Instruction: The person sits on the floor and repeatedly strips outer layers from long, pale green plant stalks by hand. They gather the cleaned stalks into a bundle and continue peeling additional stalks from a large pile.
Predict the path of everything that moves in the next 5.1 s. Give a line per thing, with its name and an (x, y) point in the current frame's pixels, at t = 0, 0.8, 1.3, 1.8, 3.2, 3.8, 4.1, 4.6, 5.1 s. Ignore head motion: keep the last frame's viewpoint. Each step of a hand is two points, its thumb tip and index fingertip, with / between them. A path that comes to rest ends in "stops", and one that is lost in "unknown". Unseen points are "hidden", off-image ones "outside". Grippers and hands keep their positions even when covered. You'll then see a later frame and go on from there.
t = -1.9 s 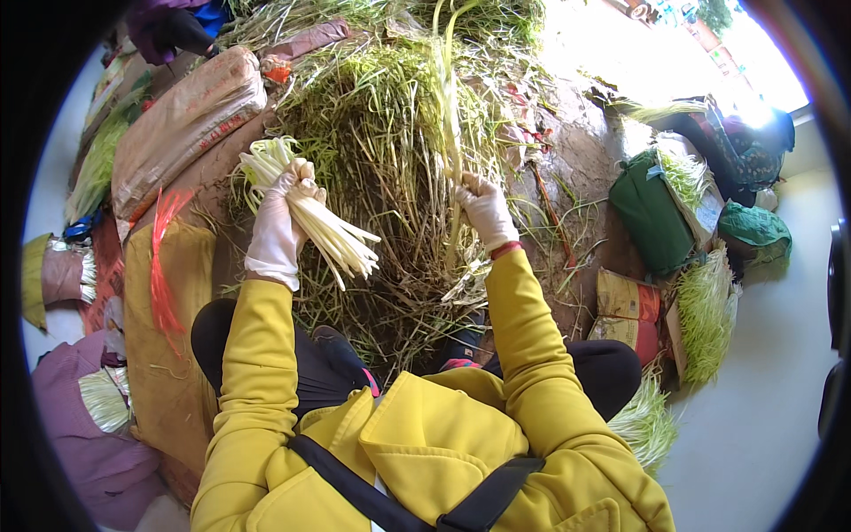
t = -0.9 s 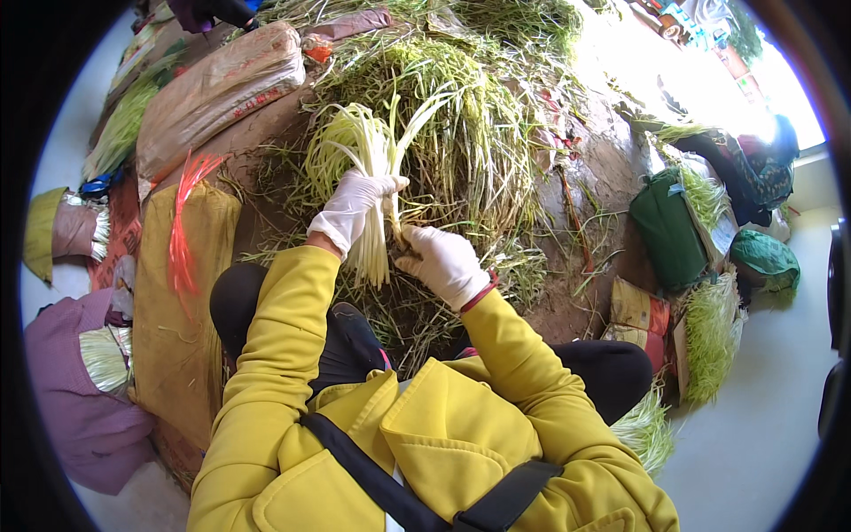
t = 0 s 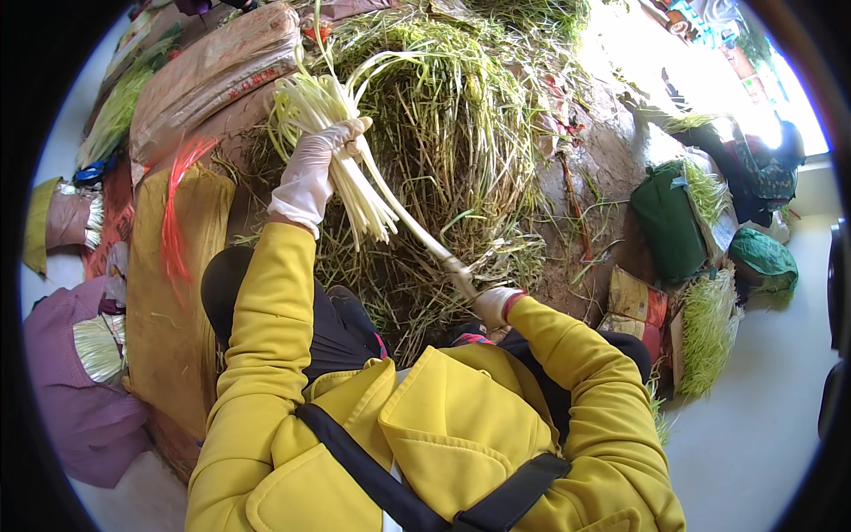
bundle of peeled pale stalks: (338, 153) (378, 179) (388, 184) (380, 180) (330, 152) (177, 165) (205, 149) (317, 155) (331, 153)
long pale green stalk: (379, 184) (450, 184) (418, 183) (407, 182) (375, 163) hidden hidden hidden hidden
long pale green stalk: hidden hidden hidden hidden hidden hidden hidden (473, 153) (515, 150)
left hand: (359, 121)/(361, 118) (406, 161)/(412, 150) (422, 179)/(427, 180) (409, 161)/(410, 152) (300, 99)/(314, 113) (118, 171)/(117, 174) (159, 136)/(159, 149) (282, 101)/(288, 104) (313, 99)/(321, 103)
right hand: (489, 326)/(492, 321) (456, 189)/(442, 191) (434, 175)/(436, 183) (447, 190)/(448, 196) (477, 214)/(467, 209) (467, 170)/(488, 150) (499, 122)/(515, 88) (469, 174)/(475, 179) (492, 132)/(498, 135)

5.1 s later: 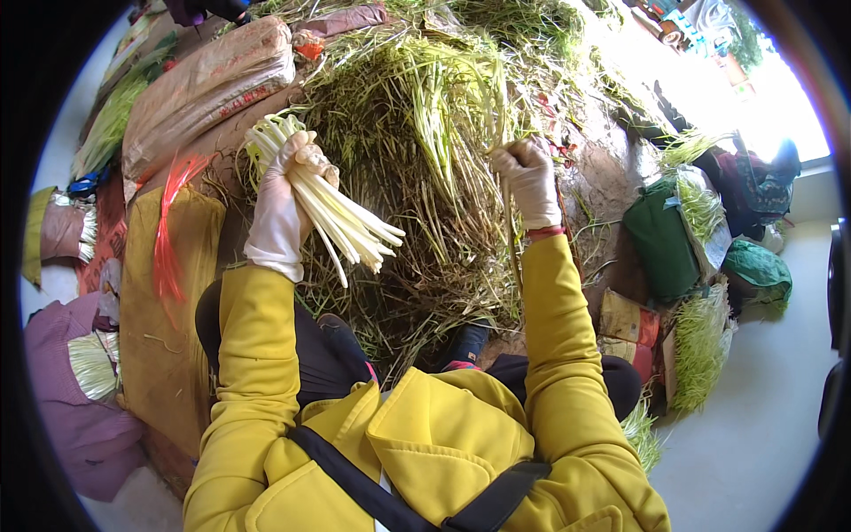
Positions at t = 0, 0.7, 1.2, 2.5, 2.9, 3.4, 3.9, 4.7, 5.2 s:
bundle of peeled pale stalks: (316, 190) (323, 201) (345, 183) (338, 184) (361, 200) (336, 195) (311, 187) (270, 174) (303, 171)
long pale green stalk: (505, 180) (444, 204) (389, 207) (454, 190) (393, 187) (368, 205) (363, 198) (338, 177) (333, 154)
left hand: (297, 133)/(306, 136) (337, 155)/(341, 155) (388, 183)/(386, 177) (364, 191)/(370, 175) (388, 200)/(391, 200) (347, 167)/(364, 160) (313, 147)/(327, 146) (275, 129)/(282, 128) (311, 134)/(316, 134)
right hand: (483, 161)/(488, 164) (430, 223)/(425, 197) (398, 261)/(401, 236) (471, 173)/(472, 181) (399, 175)/(402, 160) (376, 223)/(377, 233) (415, 230)/(417, 232) (445, 195)/(449, 159) (379, 217)/(381, 213)

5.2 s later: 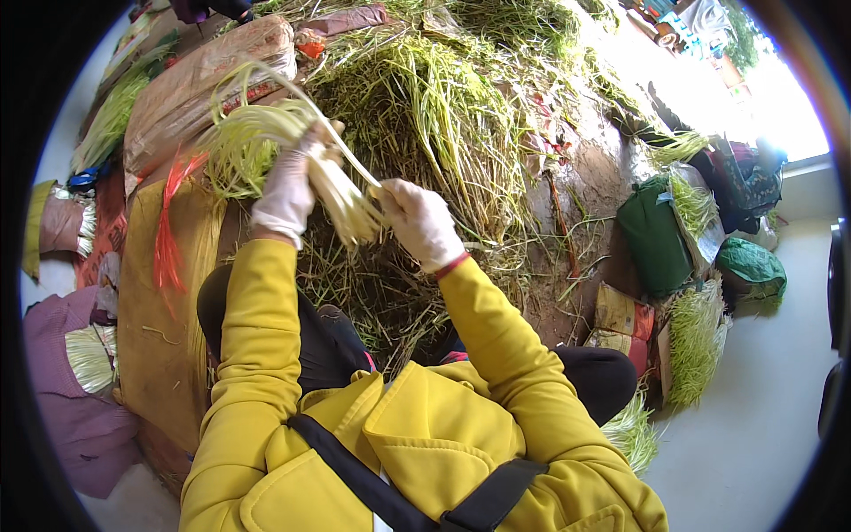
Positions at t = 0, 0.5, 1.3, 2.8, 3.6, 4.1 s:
bundle of peeled pale stalks: (308, 160) (333, 168) (343, 184) (358, 195) (364, 192) (327, 184)
long pale green stalk: hidden (458, 177) (425, 189) (421, 194) (388, 185) (364, 206)
left hand: (318, 124)/(322, 126) (324, 134)/(329, 121) (366, 151)/(364, 142) (381, 180)/(390, 177) (383, 178)/(386, 172) (332, 144)/(339, 142)
right hand: (382, 205)/(384, 201) (461, 192)/(465, 193) (418, 218)/(417, 191) (449, 165)/(444, 170) (400, 183)/(407, 186) (450, 212)/(461, 184)

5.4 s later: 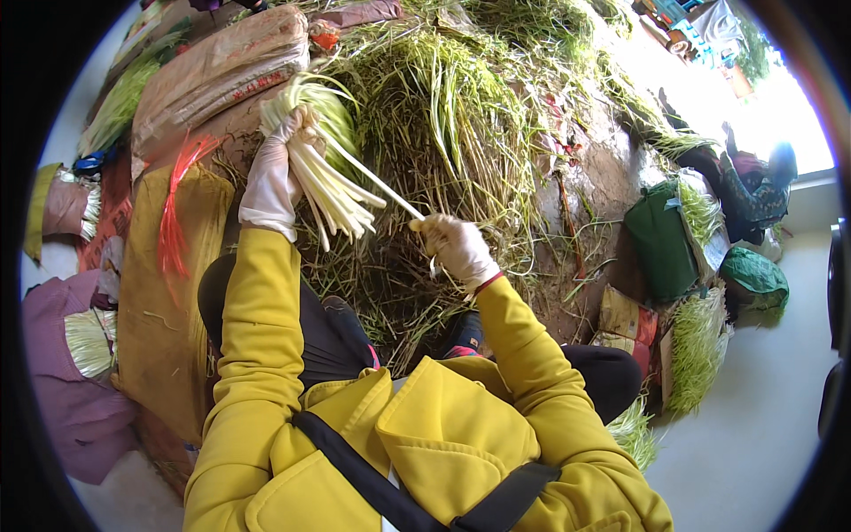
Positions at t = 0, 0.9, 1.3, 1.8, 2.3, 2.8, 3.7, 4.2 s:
bundle of peeled pale stalks: (311, 160) (330, 157) (338, 165) (355, 179) (376, 179) (355, 191) (337, 173) (297, 163)
long pale green stalk: hidden (460, 137) (505, 151) (429, 175) (420, 171) (384, 174) (375, 189) (380, 160)
left hand: (303, 105)/(314, 114) (327, 121)/(329, 110) (335, 123)/(349, 113) (373, 144)/(373, 137) (402, 166)/(407, 162) (384, 173)/(386, 162) (339, 129)/(349, 127) (278, 111)/(297, 111)
right hand: (415, 222)/(412, 221) (464, 157)/(465, 152) (480, 161)/(479, 145) (424, 217)/(422, 185) (441, 166)/(435, 168) (578, 158)/(571, 153) (473, 196)/(477, 169) (496, 216)/(473, 214)

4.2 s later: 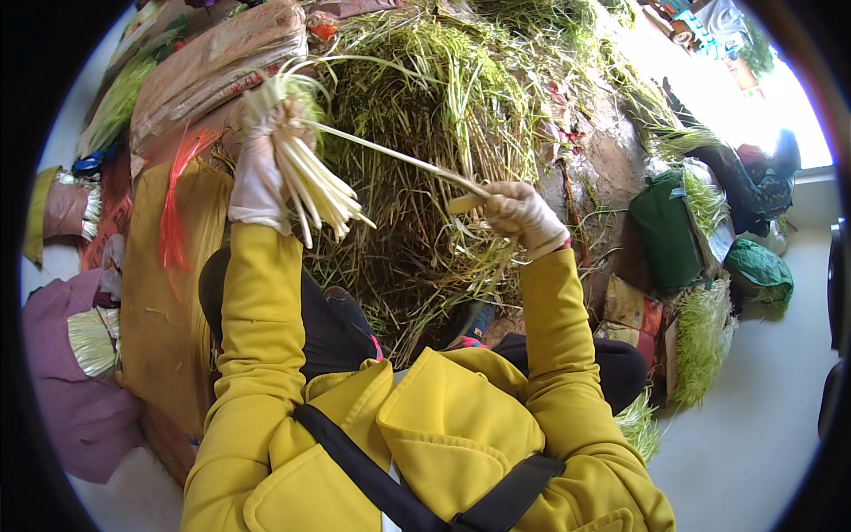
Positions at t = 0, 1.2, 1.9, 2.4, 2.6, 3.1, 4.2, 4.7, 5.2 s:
bundle of peeled pale stalks: (295, 153) (310, 152) (349, 155) (361, 147) (340, 157) (304, 153) (302, 160) (328, 167) (352, 164)
long pale green stalk: (379, 148) (381, 66) (351, 84) (375, 128) hidden hidden hidden hidden hidden
long pale green stalk: hidden hidden hidden hidden hidden hidden (475, 128) (449, 159) (397, 177)
left hand: (274, 102)/(294, 101) (276, 101)/(289, 102) (320, 111)/(339, 118) (346, 119)/(360, 106) (315, 106)/(324, 115) (253, 104)/(262, 110) (268, 111)/(270, 115) (319, 108)/(321, 118) (384, 145)/(380, 137)
right hand: (498, 203)/(475, 202) (494, 77)/(481, 77) (425, 85)/(417, 86) (402, 134)/(402, 135) (394, 160)/(391, 155) (420, 191)/(414, 157) (484, 146)/(483, 143) (436, 198)/(431, 169) (406, 224)/(404, 199)

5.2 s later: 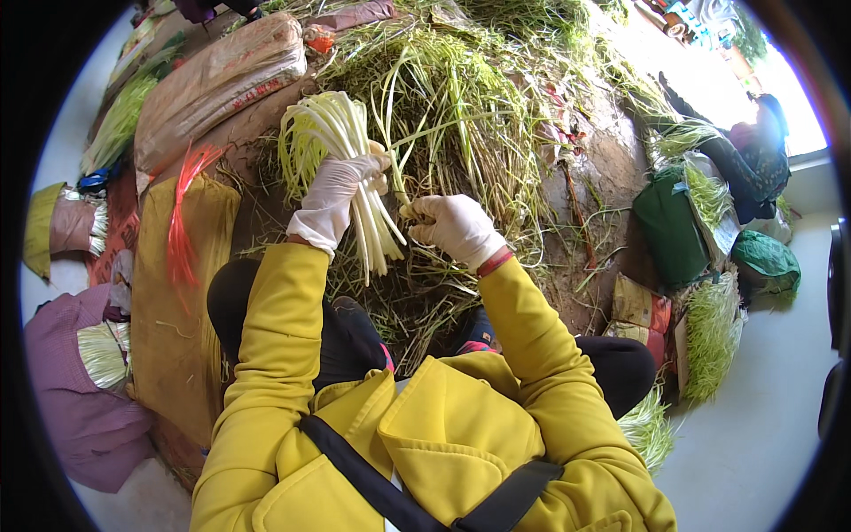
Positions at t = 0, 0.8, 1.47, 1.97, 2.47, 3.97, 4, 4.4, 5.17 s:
bundle of peeled pale stalks: (354, 176) (366, 176) (337, 165) (316, 164) (332, 164) (327, 168) (328, 168) (359, 185) (368, 181)
long pale green stalk: (399, 186) (399, 179) (383, 171) (383, 160) (357, 148) hidden hidden hidden hidden
long pale green stalk: hidden hidden hidden hidden hidden (457, 151) (459, 147) (429, 178) (401, 173)
left hand: (385, 156)/(380, 148) (390, 167)/(394, 159) (362, 143)/(364, 137) (322, 136)/(324, 127) (337, 138)/(339, 129) (310, 123)/(326, 119) (310, 123)/(326, 119) (366, 141)/(372, 142) (389, 161)/(395, 156)
right hand: (409, 232)/(407, 207) (407, 201)/(408, 197) (466, 218)/(462, 206) (462, 202)/(465, 207) (404, 189)/(392, 167) (439, 184)/(448, 181) (447, 177)/(451, 172) (429, 208)/(422, 195) (417, 186)/(412, 185)

